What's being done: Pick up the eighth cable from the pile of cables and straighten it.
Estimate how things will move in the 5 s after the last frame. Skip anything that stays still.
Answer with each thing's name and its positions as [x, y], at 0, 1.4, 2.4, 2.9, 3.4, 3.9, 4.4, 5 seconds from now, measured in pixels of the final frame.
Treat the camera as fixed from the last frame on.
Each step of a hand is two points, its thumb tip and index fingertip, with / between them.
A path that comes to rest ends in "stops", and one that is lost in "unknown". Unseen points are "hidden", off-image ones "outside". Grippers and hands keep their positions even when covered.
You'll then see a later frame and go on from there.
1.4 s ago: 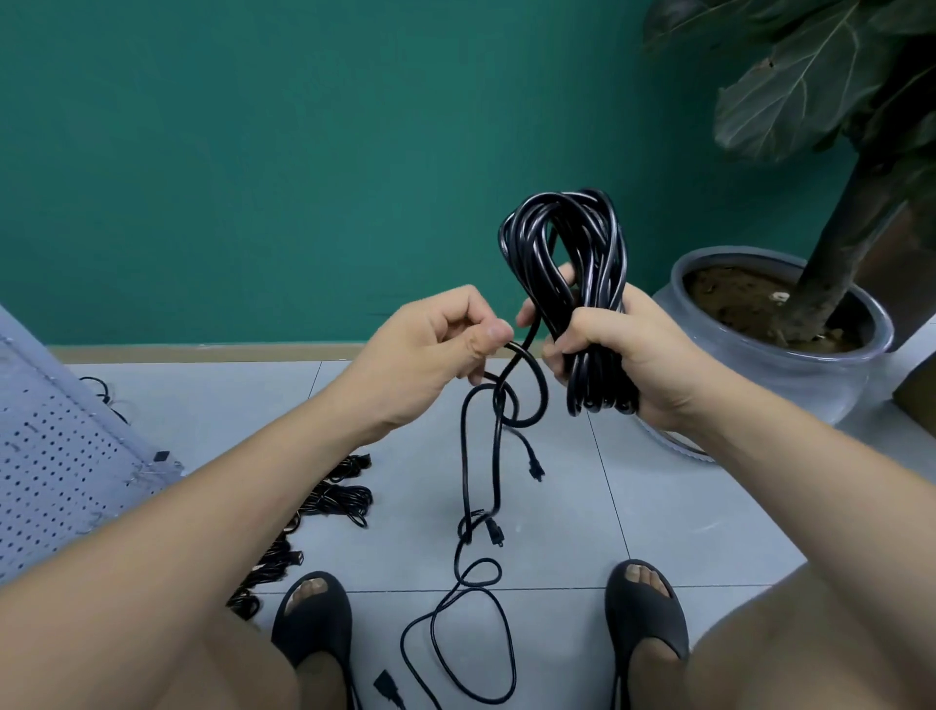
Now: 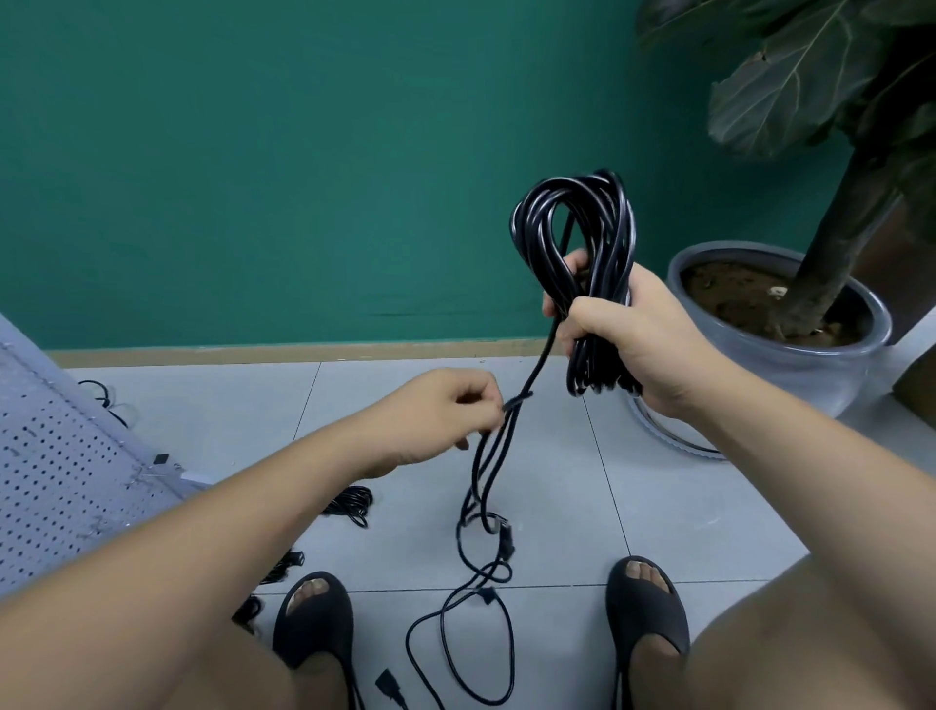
long black power cable: [588, 281] [570, 288] [605, 267] [510, 374] [512, 356] [564, 283] [576, 286] [544, 364]
short black power cable: [471, 589] [456, 612] stops
left hand: [489, 417]/[487, 426] [496, 435]/[498, 399] [554, 398]/[551, 422] [486, 327]/[440, 324] [437, 246]/[428, 289] [518, 359]/[529, 386] [533, 407]/[522, 419] [496, 394]/[484, 407]
right hand: [569, 331]/[565, 300] [547, 340]/[545, 306] [588, 292]/[616, 269] [459, 406]/[478, 347] [485, 402]/[495, 359] [535, 316]/[562, 291] [546, 297]/[574, 290] [528, 452]/[507, 345]

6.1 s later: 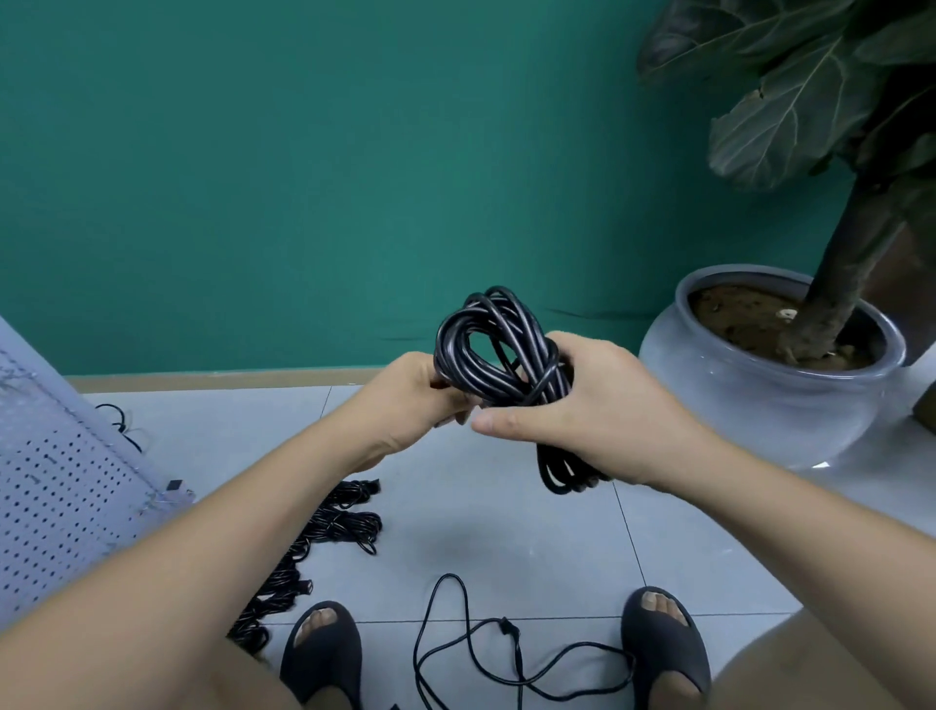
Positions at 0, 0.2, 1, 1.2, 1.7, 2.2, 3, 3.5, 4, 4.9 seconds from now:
long black power cable: [529, 381] [554, 354] [532, 337] [526, 340] [524, 339] [518, 354] [521, 396] [544, 381] [534, 372] [568, 381]
left hand: [476, 394]/[468, 414] [522, 406]/[518, 441] [487, 361]/[488, 355] [467, 326]/[502, 357] [498, 329]/[492, 382] [501, 337]/[507, 317] [507, 379]/[492, 362] [533, 365]/[527, 340] [530, 392]/[510, 331] [539, 376]/[544, 347]
right hand: [471, 422]/[523, 390] [496, 384]/[564, 317] [500, 352]/[535, 343] [498, 366]/[523, 335] [488, 392]/[517, 304] [478, 407]/[505, 318] [506, 362]/[526, 371] [541, 306]/[534, 340] [494, 393]/[495, 332] [555, 291]/[492, 352]

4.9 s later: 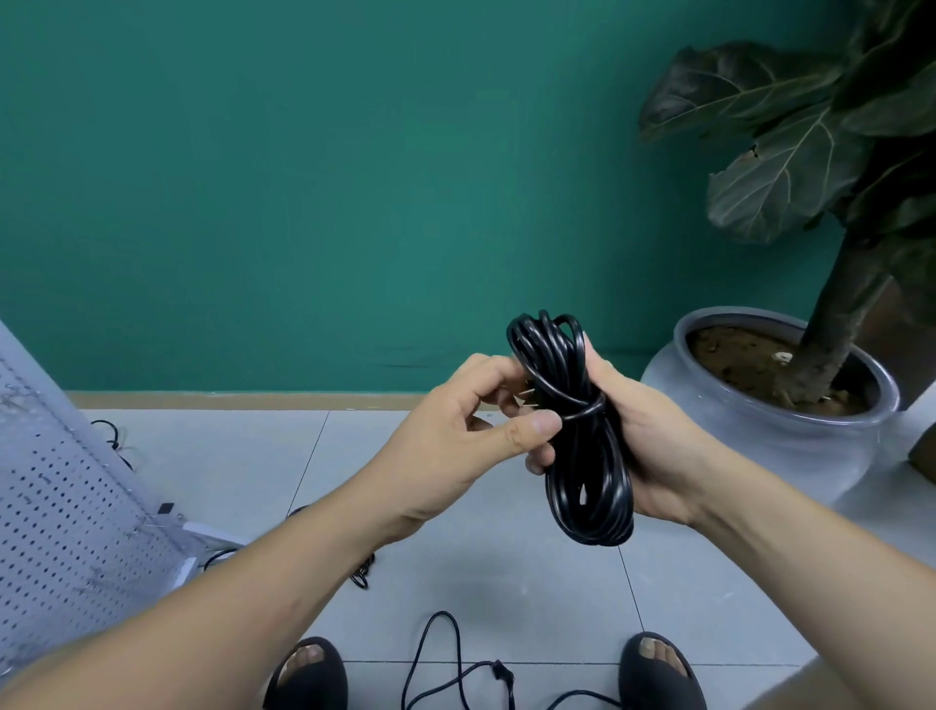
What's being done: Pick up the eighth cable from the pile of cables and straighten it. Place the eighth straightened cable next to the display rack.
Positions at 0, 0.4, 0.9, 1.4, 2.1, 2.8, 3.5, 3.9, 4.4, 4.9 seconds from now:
long black power cable: [576, 425] [562, 424] [560, 429] [556, 423] [555, 411] [443, 421] [296, 484] [297, 539] [306, 566] [318, 569]
left hand: [548, 419]/[553, 391] [528, 428]/[520, 412] [514, 420]/[511, 421] [519, 415]/[523, 417] [493, 412]/[487, 412] [394, 405]/[400, 431] [282, 496]/[283, 502] [301, 566]/[291, 590] [296, 595]/[295, 610] [294, 606]/[300, 606]
right hand: [564, 337]/[501, 393] [524, 461]/[499, 398] [539, 479]/[517, 404] [534, 469]/[518, 400] [540, 445]/[545, 393] [429, 443]/[417, 399] [305, 498]/[308, 438] [317, 558]/[312, 510] [321, 592]/[324, 569] [316, 601]/[325, 572]

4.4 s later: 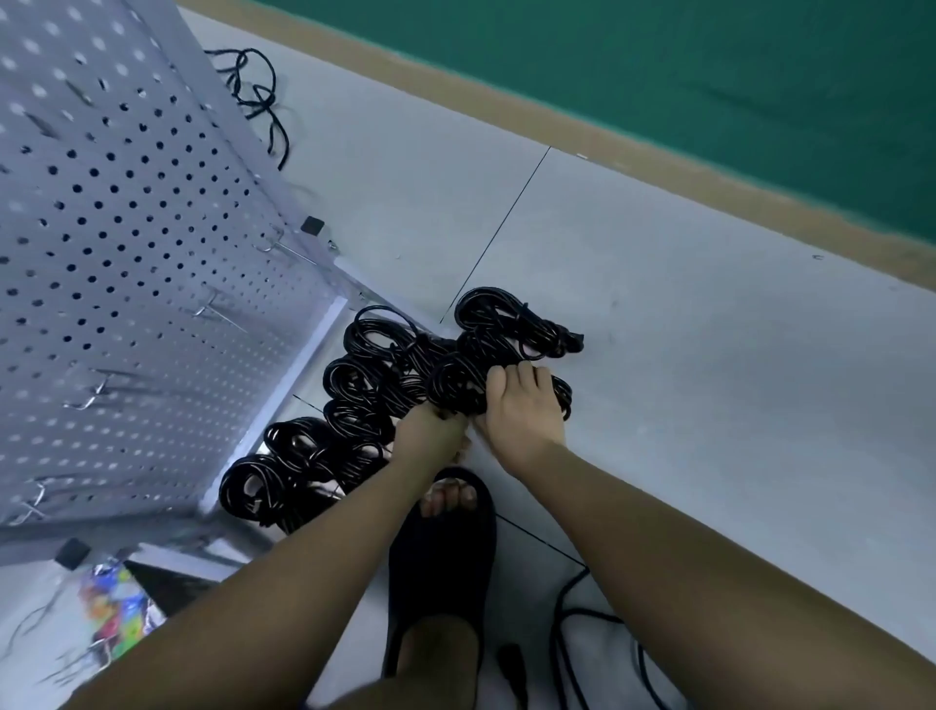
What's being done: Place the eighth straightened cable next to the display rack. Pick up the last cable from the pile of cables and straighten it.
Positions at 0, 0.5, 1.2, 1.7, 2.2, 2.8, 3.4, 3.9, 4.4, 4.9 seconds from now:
long black power cable: [483, 386] [494, 394] [510, 418] stops
short black power cable: [578, 615] [578, 615] [578, 615] [587, 620] [623, 601] [674, 580] outside hidden hidden hidden
left hand: [460, 415]/[455, 431] [457, 435]/[464, 437] [567, 610]/[569, 582] [521, 658]/[534, 645] [612, 603]/[600, 593] [677, 523]/[670, 533] unknown
right hand: [490, 422]/[503, 397] [480, 428]/[500, 398] [624, 625]/[627, 603] outside/[604, 699] [591, 619]/[591, 614] [756, 514]/[762, 515] unknown

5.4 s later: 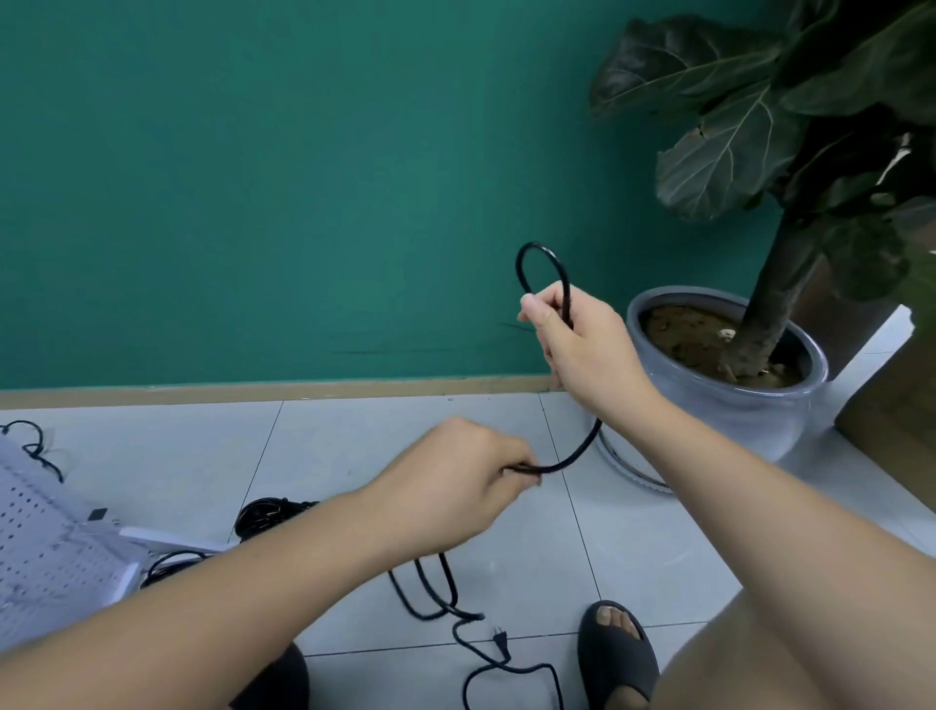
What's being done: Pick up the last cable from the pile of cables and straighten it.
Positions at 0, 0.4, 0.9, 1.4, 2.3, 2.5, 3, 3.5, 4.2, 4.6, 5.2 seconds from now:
short black power cable: [578, 447] [489, 410] [476, 407] [474, 406] [567, 342] [569, 331] [571, 330] [574, 322] [512, 368] [479, 409] [474, 410]
left hand: [529, 470]/[530, 476] [453, 392]/[449, 353] [441, 365]/[423, 382] [479, 309]/[456, 349] [416, 377]/[413, 393] [395, 392]/[385, 417] [495, 420]/[517, 416] [560, 463]/[574, 505] [504, 432]/[473, 431] [452, 355]/[412, 347] [475, 311]/[435, 368]
right hand: [530, 302]/[535, 329] [487, 348]/[465, 413] [482, 447]/[460, 459] [419, 414]/[429, 438] [528, 315]/[526, 354] [531, 306]/[533, 346] [535, 301]/[531, 336] [525, 282]/[555, 333] [469, 349]/[508, 394] [447, 429]/[444, 455] [418, 446]/[424, 439]

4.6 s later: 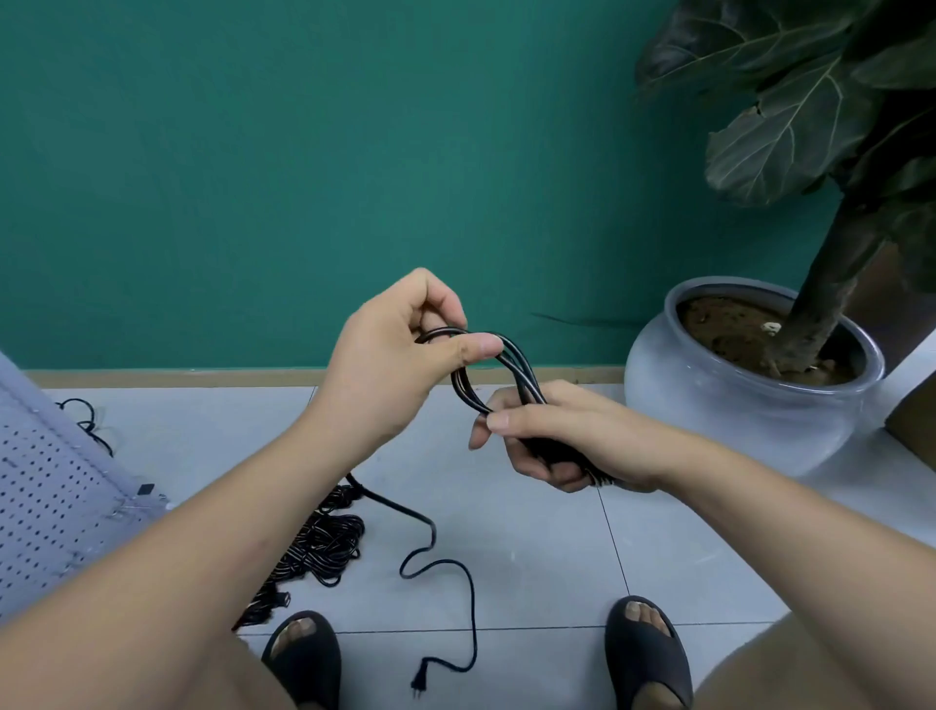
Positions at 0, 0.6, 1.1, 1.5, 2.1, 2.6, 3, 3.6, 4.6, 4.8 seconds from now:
short black power cable: [524, 398] [518, 399] [520, 377] [613, 303] [617, 307] [618, 298] [550, 361] [545, 396] [481, 402] [485, 393]
left hand: [497, 343]/[456, 334] [523, 298]/[479, 356] [488, 253]/[489, 328] [544, 418]/[545, 403] [607, 442]/[603, 447] [586, 463]/[574, 482] [540, 372]/[490, 368] [513, 338]/[470, 327] [479, 239]/[467, 282] [465, 231]/[473, 277]
right hand: [492, 417]/[485, 444] [460, 434]/[465, 427] [472, 400]/[495, 426] [567, 309]/[574, 335] [551, 298]/[592, 338] [551, 309]/[612, 314] [526, 319]/[535, 397] [539, 439]/[489, 445] [431, 440]/[463, 466] [446, 428]/[472, 450]

